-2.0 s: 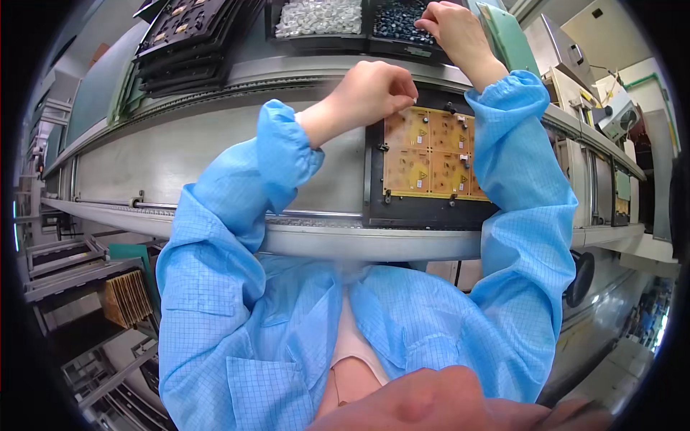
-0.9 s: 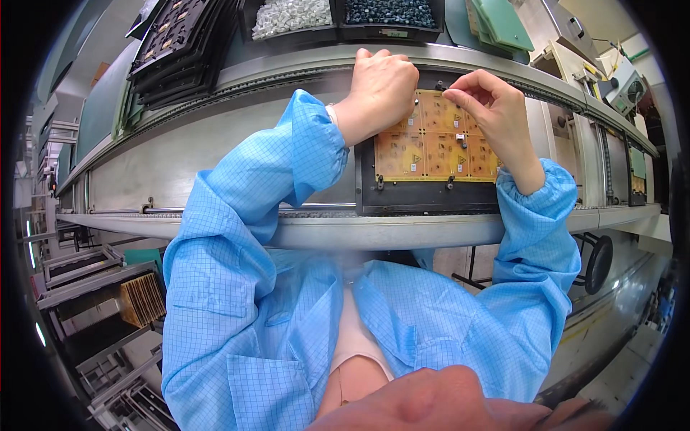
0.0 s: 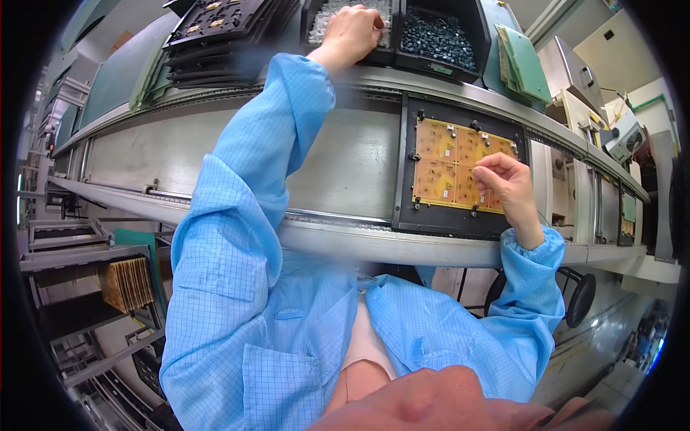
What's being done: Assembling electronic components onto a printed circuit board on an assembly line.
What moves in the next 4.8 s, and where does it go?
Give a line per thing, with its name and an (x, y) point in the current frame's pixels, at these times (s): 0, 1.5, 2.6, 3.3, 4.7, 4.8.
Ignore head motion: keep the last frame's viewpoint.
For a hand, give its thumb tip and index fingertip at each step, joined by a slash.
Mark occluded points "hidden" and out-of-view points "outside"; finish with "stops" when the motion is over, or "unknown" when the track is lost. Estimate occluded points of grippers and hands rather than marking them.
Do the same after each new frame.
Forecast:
black carrier tray: (461, 168) (461, 168) (367, 158) (378, 163) stops
yellow circuit board panel: (465, 166) (465, 166) (369, 153) (379, 159) stops
left hand: (376, 27)/(376, 24) (391, 32)/(387, 31) (356, 136)/(358, 137) (349, 146)/(352, 139) (347, 155)/(357, 147) (345, 160)/(362, 156)
right hand: (478, 168)/(476, 165) (469, 174)/(470, 169) (453, 150)/(458, 145) (457, 151)/(461, 144) (472, 159)/(475, 149) (469, 165)/(470, 158)

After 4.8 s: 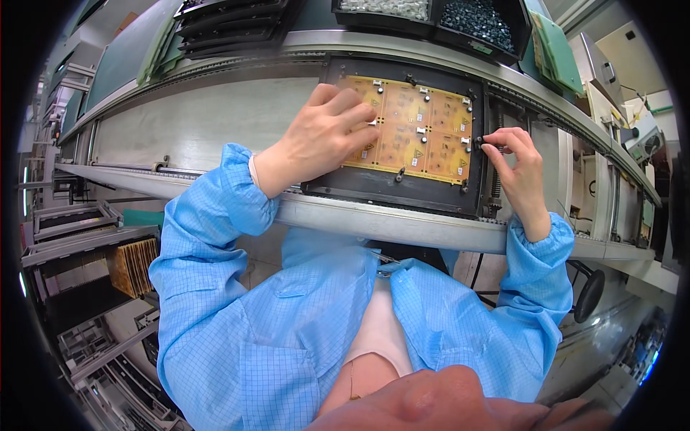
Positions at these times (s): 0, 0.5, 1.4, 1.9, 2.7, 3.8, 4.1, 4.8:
green cover plate: hidden hidden hidden (147, 47) (120, 30) (400, 69) (420, 72) (395, 105)
small white connector: (374, 123) (364, 133) (364, 133) (364, 133) (364, 133) (364, 133) hidden hidden
left hand: (358, 138)/(376, 133) (351, 123)/(361, 115) (367, 4)/outside (134, 33)/(119, 36) (129, 56)/(106, 55) (336, 120)/(359, 39) (366, 110)/(410, 33) (346, 135)/(388, 77)
right hand: (490, 146)/(492, 139) (484, 149)/(484, 134) (482, 148)/(487, 141) (498, 159)/(499, 162) (491, 157)/(491, 163) (517, 88)/(484, 83) (515, 85)/(485, 71) (525, 102)/(501, 91)

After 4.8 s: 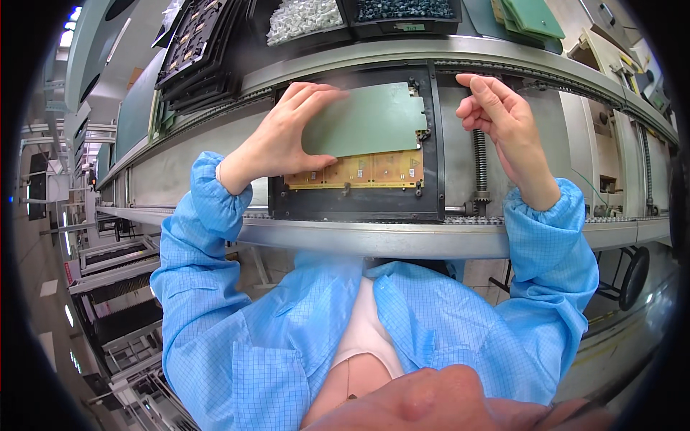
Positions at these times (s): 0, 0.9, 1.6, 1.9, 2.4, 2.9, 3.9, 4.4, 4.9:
black carrier tray: (356, 145) (356, 145) (356, 145) (356, 145) (356, 145) (368, 165) (485, 180) (510, 170) (532, 162)
yellow circuit board panel: (356, 167) (356, 167) (356, 167) (356, 167) (356, 167) (364, 183) (482, 179) (507, 180) (530, 182)
green cover plate: (361, 120) (368, 122) (371, 136) (384, 141) (400, 143) (400, 135) hidden hidden hidden
black carrier tray: (194, 36) (194, 36) (194, 36) (194, 36) (194, 36) (194, 36) (194, 36) (207, 41) (170, 121)
left hand: (326, 155)/(348, 95) (334, 157)/(352, 98) (326, 177)/(331, 101) (328, 177)/(338, 108) (340, 175)/(354, 110) (345, 167)/(356, 109) (462, 175)/(469, 147) (374, 136)/(383, 122) (212, 132)/(223, 118)
right hand: (476, 80)/(457, 80) (428, 139)/(438, 135) (449, 135)/(455, 127) (401, 104)/(400, 93) (410, 99)/(410, 98) (403, 129)/(401, 102) (331, 63)/(326, 50) (263, 53)/(272, 34) (247, 143)/(247, 130)

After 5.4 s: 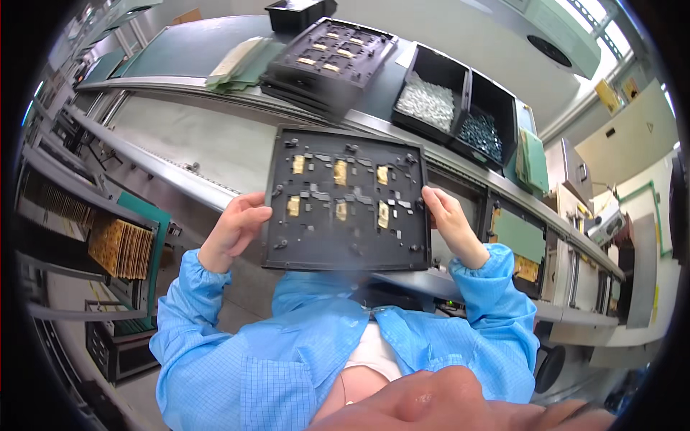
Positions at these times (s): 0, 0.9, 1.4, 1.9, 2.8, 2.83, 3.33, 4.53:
black carrier tray: (347, 200) (388, 205) (442, 209) (427, 194) stops
yellow circuit board panel: hidden hidden (121, 272) (131, 280) (348, 260) (353, 256) (441, 209) (410, 175)
left hand: (265, 210)/(282, 198) (329, 194)/(337, 191) (174, 223)/(150, 218) (156, 282)/(147, 275) (285, 362)/(276, 351) (286, 365)/(277, 354) (275, 363)/(270, 357) (419, 150)/(414, 141)
right hand: (423, 192)/(417, 197) (451, 211)/(449, 211) (499, 212)/(503, 195) (417, 224)/(411, 211) (386, 236)/(373, 209) (394, 233)/(382, 206) (478, 203)/(472, 177) (474, 161)/(472, 152)

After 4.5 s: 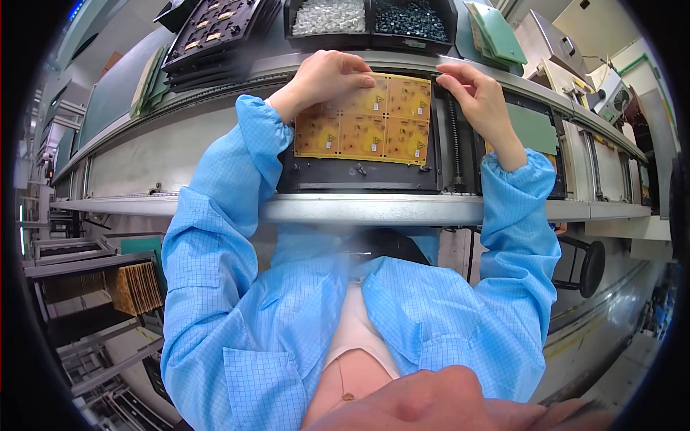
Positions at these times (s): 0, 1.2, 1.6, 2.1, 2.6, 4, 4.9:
yellow circuit board panel: (362, 119) (375, 137) stops
left hand: (371, 82)/(363, 73) (323, 171)/(319, 158) (310, 173)/(313, 167) (328, 168)/(324, 159) (403, 189)/(383, 183) (344, 141)/(332, 131) (338, 96)/(329, 98)
right hand: (444, 77)/(440, 66) (458, 187)/(458, 175) (465, 181)/(456, 172) (463, 181)/(455, 173) (457, 107)/(462, 103) (406, 94)/(407, 86) (397, 96)/(396, 96)

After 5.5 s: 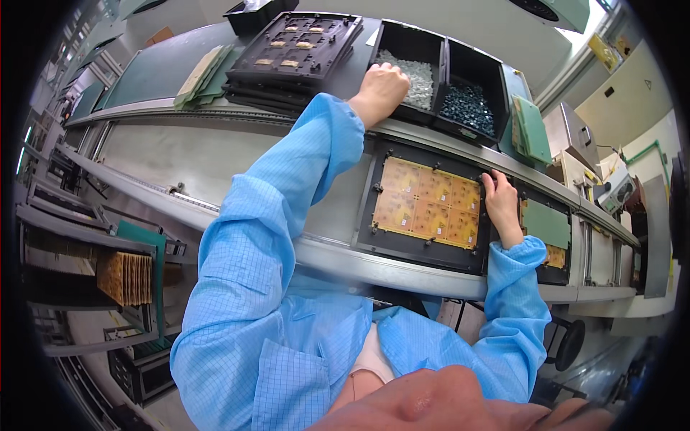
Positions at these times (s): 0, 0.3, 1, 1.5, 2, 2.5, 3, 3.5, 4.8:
black carrier tray: (427, 207) (408, 204) (382, 189) stops
yellow circuit board panel: (428, 203) (408, 198) (384, 183) stops
small white connector: hidden hidden (414, 125) (421, 170) (418, 159) (415, 157) (418, 155) (422, 159) (433, 169)
small dark capacitor: hidden hidden hidden (456, 123) (443, 161) (443, 158) (441, 158) (443, 162) (452, 178)
left hand: (395, 88)/(395, 87) (394, 83)/(392, 82) (411, 122)/(417, 125) (420, 165)/(417, 160) (418, 159)/(414, 152) (414, 157)/(413, 151) (412, 152)/(414, 147) (418, 157)/(417, 154) (408, 81)/(412, 79)
right hand: (485, 172)/(493, 169) (466, 173)/(472, 164) (458, 104)/(457, 100) (462, 127)/(458, 120) (448, 167)/(445, 159) (449, 163)/(446, 155) (450, 163)/(445, 156) (452, 168)/(447, 161) (458, 182)/(452, 173)

